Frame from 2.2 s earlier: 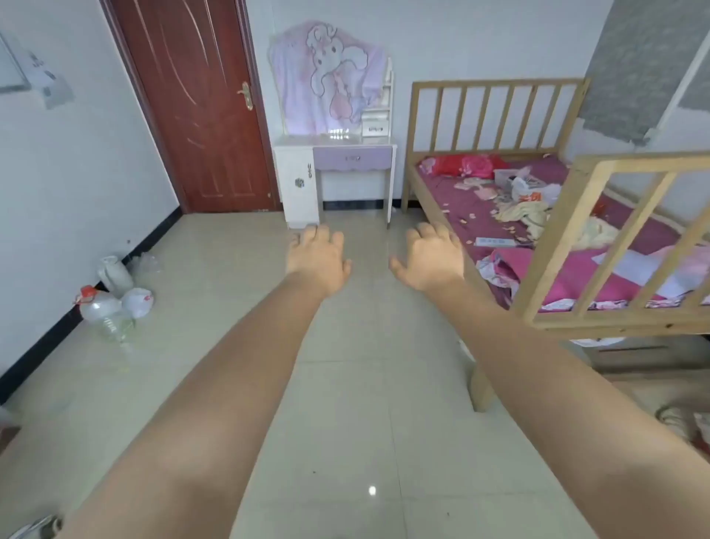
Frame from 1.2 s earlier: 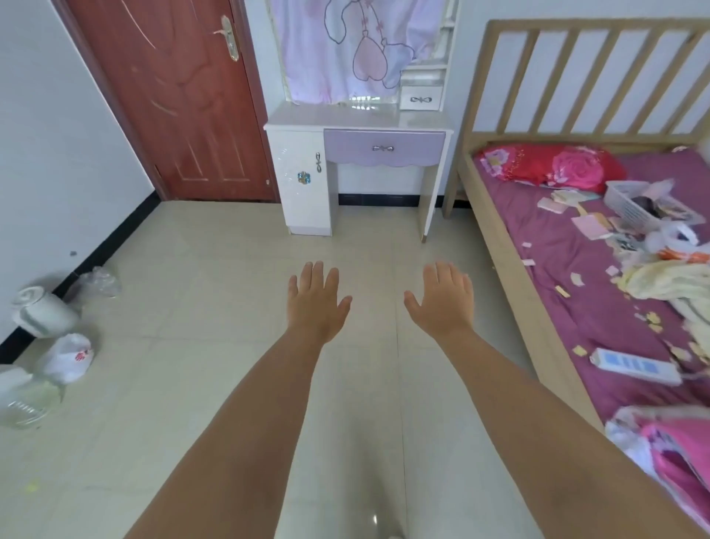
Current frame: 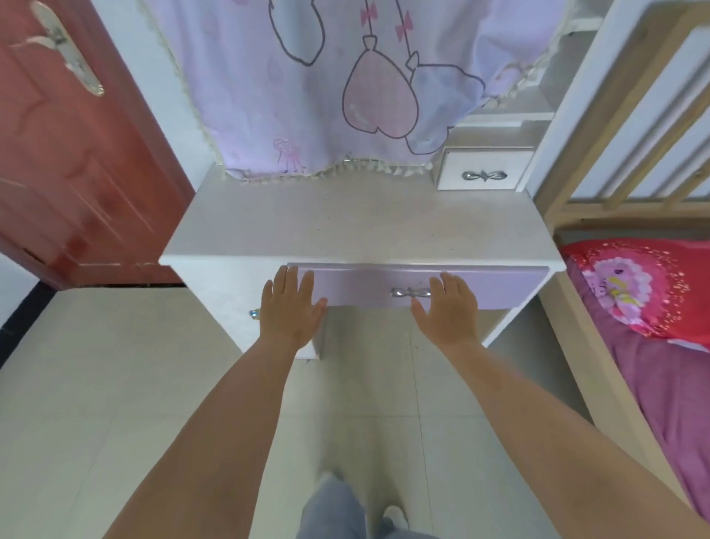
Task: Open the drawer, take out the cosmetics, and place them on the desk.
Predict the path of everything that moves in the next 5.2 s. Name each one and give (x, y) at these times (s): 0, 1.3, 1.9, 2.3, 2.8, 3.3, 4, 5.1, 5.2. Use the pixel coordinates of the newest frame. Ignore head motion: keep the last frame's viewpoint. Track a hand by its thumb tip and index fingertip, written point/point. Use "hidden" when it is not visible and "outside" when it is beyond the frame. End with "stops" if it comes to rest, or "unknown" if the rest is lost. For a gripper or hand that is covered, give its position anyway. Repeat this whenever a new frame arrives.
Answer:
wide drawer with lilac front: (413, 286) (420, 296) (413, 317) (414, 321) (419, 323) (425, 339) stops
rounded pink compact: hidden hidden (330, 296) (330, 296) (330, 296) (330, 296) (331, 301) (205, 218) (206, 220)
peach cosmetic tube: hidden hidden (360, 307) (360, 307) (360, 307) (355, 321) (361, 301) (242, 213) (235, 211)
left hand: (323, 292)/(306, 264) (345, 273)/(341, 264) (331, 344)/(339, 334) (330, 345)/(337, 340) (333, 356)/(339, 352) (316, 319)/(319, 308) (316, 331)/(328, 296) (216, 218)/(189, 210) (218, 217)/(188, 211)
right hand: (411, 330)/(429, 312) (407, 305)/(408, 300) (425, 348)/(443, 330) (427, 376)/(419, 359) (431, 384)/(420, 366) (370, 326)/(368, 317) (367, 319)/(369, 310) (249, 204)/(231, 199) (240, 199)/(233, 197)

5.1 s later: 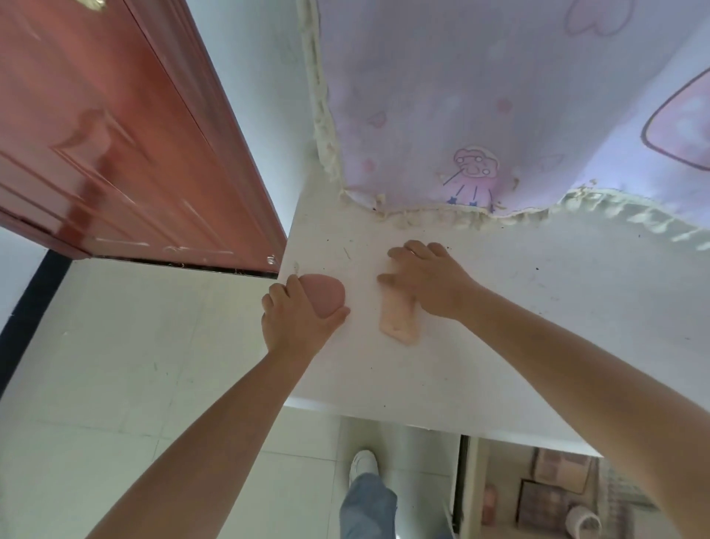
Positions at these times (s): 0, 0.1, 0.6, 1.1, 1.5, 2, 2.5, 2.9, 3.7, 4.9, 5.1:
peach cosmetic tube: (399, 308) (388, 304) (377, 309) stops
dark nine-pan eyeshadow palette: (544, 508) (544, 508) (544, 508) (544, 508) (544, 508) (544, 508) (559, 510) (554, 509) (598, 514) (437, 331) (434, 328)
small round white concealer pot: (582, 522) (582, 522) (582, 522) (582, 522) (584, 530) (567, 525) (594, 534) (611, 530) (670, 524) (482, 331) (482, 331)
left hand: (346, 306)/(291, 277) (351, 307)/(290, 281) (337, 319)/(287, 283) outside (539, 510)/(524, 479) (541, 504)/(533, 488) (550, 499)/(532, 487) (534, 501)/(523, 473) (580, 512)/(575, 494) (429, 312)/(420, 306) (500, 412)/(492, 398)
right hand: (408, 285)/(372, 266) (398, 280)/(373, 260) (379, 322)/(386, 285) (651, 532)/(634, 513) (592, 533)/(571, 492) (576, 532)/(581, 528) (588, 532)/(606, 537) (603, 528)/(607, 518) (672, 522)/(661, 505) (515, 327)/(512, 317) (588, 402)/(582, 388)

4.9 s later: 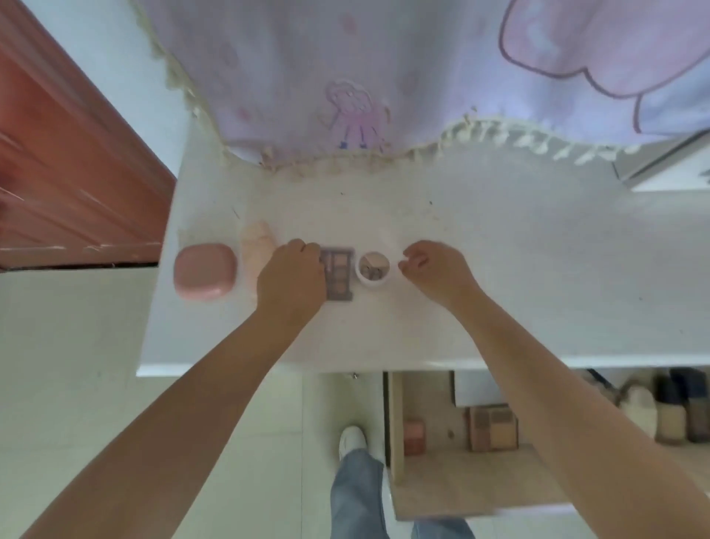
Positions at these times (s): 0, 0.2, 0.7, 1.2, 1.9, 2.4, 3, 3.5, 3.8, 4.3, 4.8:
small square pink blush: (414, 437) (414, 437) hidden hidden (399, 307) (408, 273) stops
rectangular silver makeup case: (479, 388) (479, 388) (479, 388) (494, 402) (497, 289) (471, 277) stops
tan contour palette: (493, 428) (493, 428) (493, 428) (493, 428) (493, 428) (493, 428) (493, 428) (502, 426) (502, 435) (543, 327) (528, 282)
square silver-white compact: (595, 440) (595, 440) (595, 440) (595, 440) (595, 440) hidden hidden (576, 435) (581, 440) (688, 344) (615, 281)
left hand: (313, 254)/(309, 251) (387, 338)/(386, 329) (430, 439)/(426, 406) (427, 430)/(425, 416) (397, 321)/(389, 311) (407, 284)/(395, 284) (500, 401)/(495, 401) (492, 419)/(484, 399) (495, 427)/(485, 418) (537, 332)/(518, 312) (514, 282)/(503, 294)
right hand: (403, 257)/(404, 249) (472, 315)/(471, 305) (527, 442)/(514, 411) (515, 428)/(509, 409) (505, 292)/(510, 276) (486, 283)/(486, 275) (569, 389)/(552, 378) (572, 422)/(556, 396) (574, 420)/(563, 414) (673, 318)/(682, 312) (616, 268)/(629, 284)

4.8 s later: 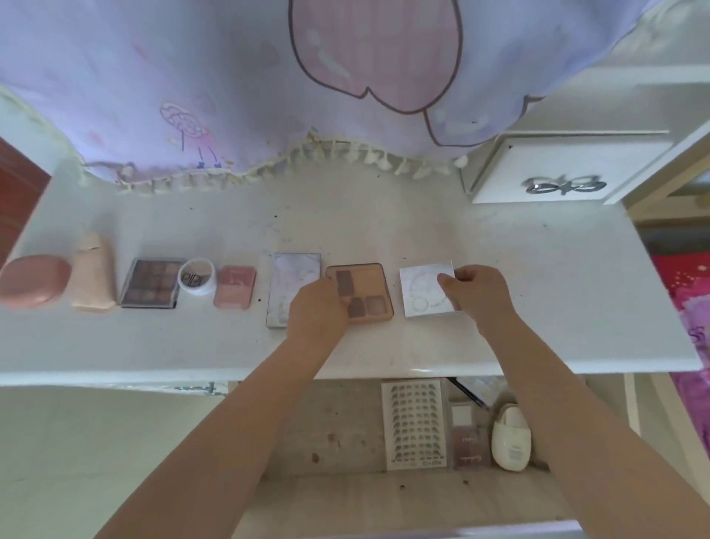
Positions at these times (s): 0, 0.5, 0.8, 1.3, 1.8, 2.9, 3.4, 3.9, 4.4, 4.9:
clear false eyelash tray: (415, 423) (415, 423) (415, 423) (420, 422) (427, 441) (527, 306) (490, 301) (492, 302) (510, 290) (510, 290)
mauve blush in clear square case: (469, 447) (469, 447) (469, 447) (463, 448) (471, 457) (625, 292) (584, 294) (586, 298) (593, 297) (593, 297)
left hand: (337, 293)/(331, 305) (338, 301)/(338, 290) (418, 437)/(417, 442) (409, 412)/(401, 367) (412, 424)/(418, 413) (502, 264)/(497, 261) (483, 250)/(484, 244) (479, 257)/(476, 242) (522, 442)/(505, 416) (535, 452)/(498, 399)
right hand: (442, 278)/(447, 292) (449, 281)/(455, 273) (499, 398)/(487, 397) (473, 448)/(471, 423) (476, 451)/(473, 443) (645, 288)/(631, 276) (607, 285)/(596, 294) (612, 294)/(609, 282) (578, 417)/(574, 390) (565, 428)/(576, 406)

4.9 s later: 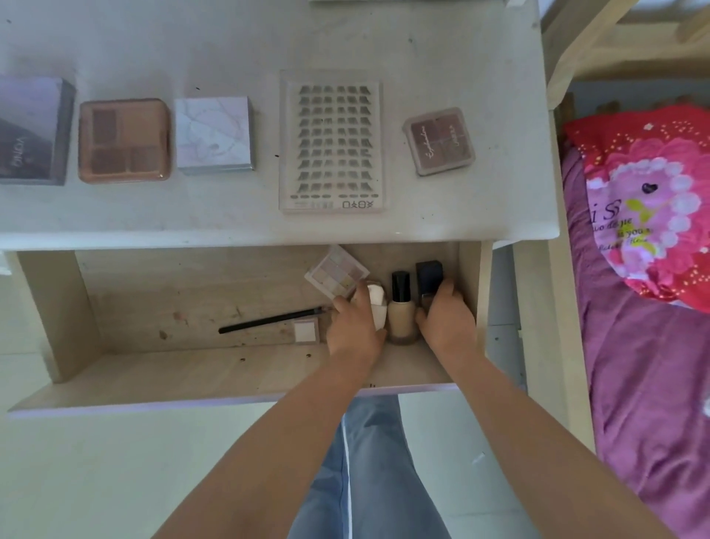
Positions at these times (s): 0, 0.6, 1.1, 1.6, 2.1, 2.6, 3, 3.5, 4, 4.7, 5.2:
white oval bottle: (374, 307) (362, 325) (290, 131) outside outside outside outside outside stops
dark square foundation bottle: (432, 289) (452, 304) (458, 113) outside outside outside outside outside stops
tiny square white eyeshadow: (305, 331) (305, 331) (305, 331) (305, 331) (305, 331) (305, 331) (305, 331) (305, 331) (305, 331) (301, 332) (288, 338)
clear pastel eyeshadow palette: (337, 273) (337, 273) (337, 273) (337, 273) (337, 273) (337, 273) (337, 273) (337, 273) (337, 273) (327, 278) (328, 312)
left hand: (385, 327)/(359, 277) (378, 355)/(357, 301) (328, 150)/(273, 123) outside outside outside outside outside (141, 294)/(162, 279) (294, 329)/(285, 311) (278, 331)/(288, 329)
right hand: (422, 305)/(444, 284) (436, 310)/(451, 291) (437, 109)/(458, 89) outside outside outside outside outside (257, 264)/(279, 239) (331, 290)/(351, 254) (339, 317)/(354, 292)

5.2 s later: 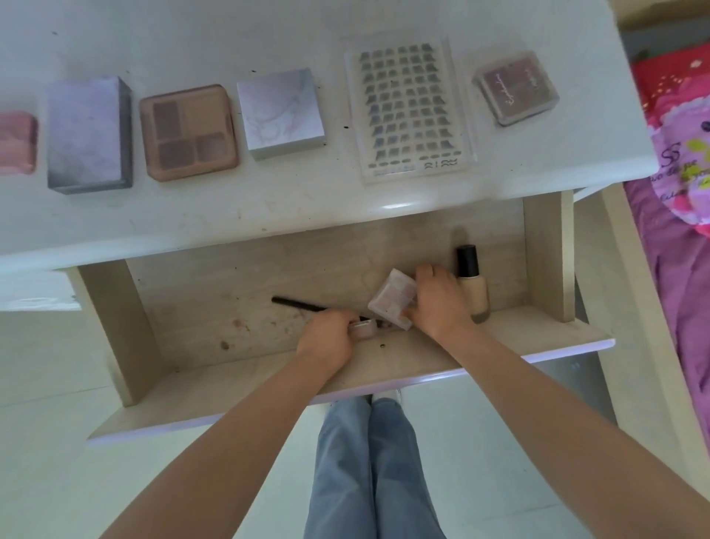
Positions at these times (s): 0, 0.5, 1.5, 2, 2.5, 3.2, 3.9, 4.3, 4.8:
tiny square white eyeshadow: (363, 328) (260, 277) outside outside outside stops
clear pastel eyeshadow palette: (395, 298) (351, 256) outside stops
thin black makeup brush: (322, 310) (322, 310) (322, 310) (322, 310) (322, 310) (337, 340) (199, 229) (66, 41) (95, 18)
beige foundation bottle with black cap: (472, 284) (472, 284) (472, 284) (472, 284) (472, 284) (462, 281) (354, 144) outside (156, 2)
left hand: (347, 324)/(354, 321) (241, 280)/(242, 257) outside outside (337, 312)/(346, 307) (323, 335)/(321, 337) (181, 237)/(195, 236) (25, 14)/(38, 17) outside
right hand: (407, 301)/(418, 274) (372, 238)/(390, 231) (5, 25)/(36, 23) outside/(24, 9) (453, 271)/(457, 282) (453, 297)/(469, 271) (311, 185)/(339, 148) (123, 24)/(180, 12) (124, 6)/outside

